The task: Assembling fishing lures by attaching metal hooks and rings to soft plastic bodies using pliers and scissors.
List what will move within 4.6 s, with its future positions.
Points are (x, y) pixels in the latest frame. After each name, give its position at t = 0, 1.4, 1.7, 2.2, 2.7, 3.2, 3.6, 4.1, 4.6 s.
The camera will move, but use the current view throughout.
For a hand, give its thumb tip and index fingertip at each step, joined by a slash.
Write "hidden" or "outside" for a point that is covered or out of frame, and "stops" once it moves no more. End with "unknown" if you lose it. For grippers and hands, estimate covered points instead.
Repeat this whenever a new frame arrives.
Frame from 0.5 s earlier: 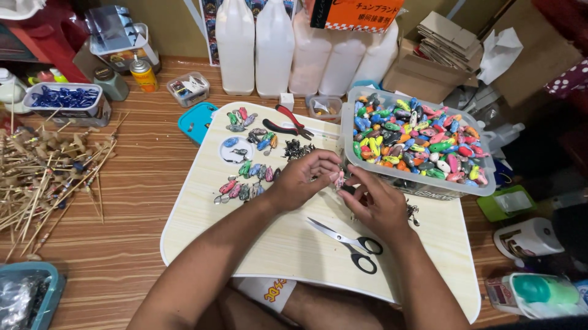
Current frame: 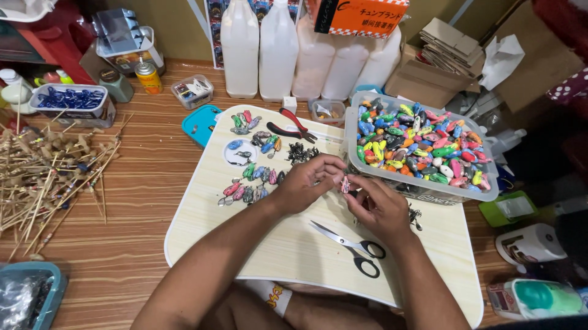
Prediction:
pink soft plastic lure: (345, 184) (337, 191) (333, 169) (341, 171) (343, 184) (346, 193) stops
red-handled long-nose pliers: hidden (368, 202) (396, 209) (379, 188) (383, 197) (384, 205) stops
left hand: (337, 179)/(344, 166) (339, 195)/(337, 188) (334, 176)/(339, 163) (342, 176)/(347, 166) (345, 194)/(350, 175) (346, 198)/(350, 185) (347, 200)/(348, 189) (346, 201)/(343, 192) (347, 199)/(344, 192)
right hand: (349, 194)/(350, 177) (374, 224)/(384, 216) (402, 217)/(391, 223) (364, 197)/(362, 195) (387, 210)/(378, 195) (393, 216)/(383, 201) (390, 217)/(380, 204) (386, 212)/(377, 202) (384, 216)/(376, 208)

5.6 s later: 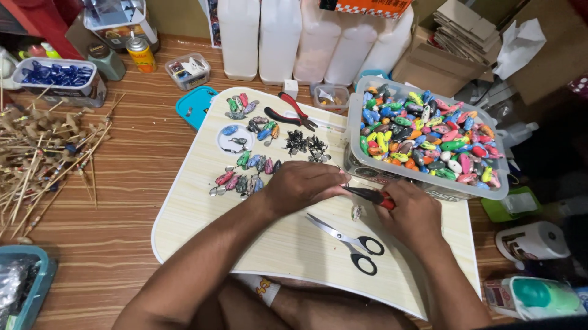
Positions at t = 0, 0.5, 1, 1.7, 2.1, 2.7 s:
pink soft plastic lure: (344, 183) (344, 185) (330, 153) (347, 174) (351, 182) (355, 186)
red-handled long-nose pliers: (377, 197) (374, 199) (383, 191) (361, 191) hidden hidden
left hand: (342, 188)/(344, 179) (345, 193)/(345, 184) (331, 160)/(337, 143) (345, 180)/(355, 165) (348, 187)/(355, 176) (347, 191)/(355, 184)
right hand: (378, 205)/(386, 195) (376, 195)/(385, 199) (380, 202)/(391, 190) (365, 204)/(370, 188) (357, 194)/(359, 177) (360, 199)/(365, 187)

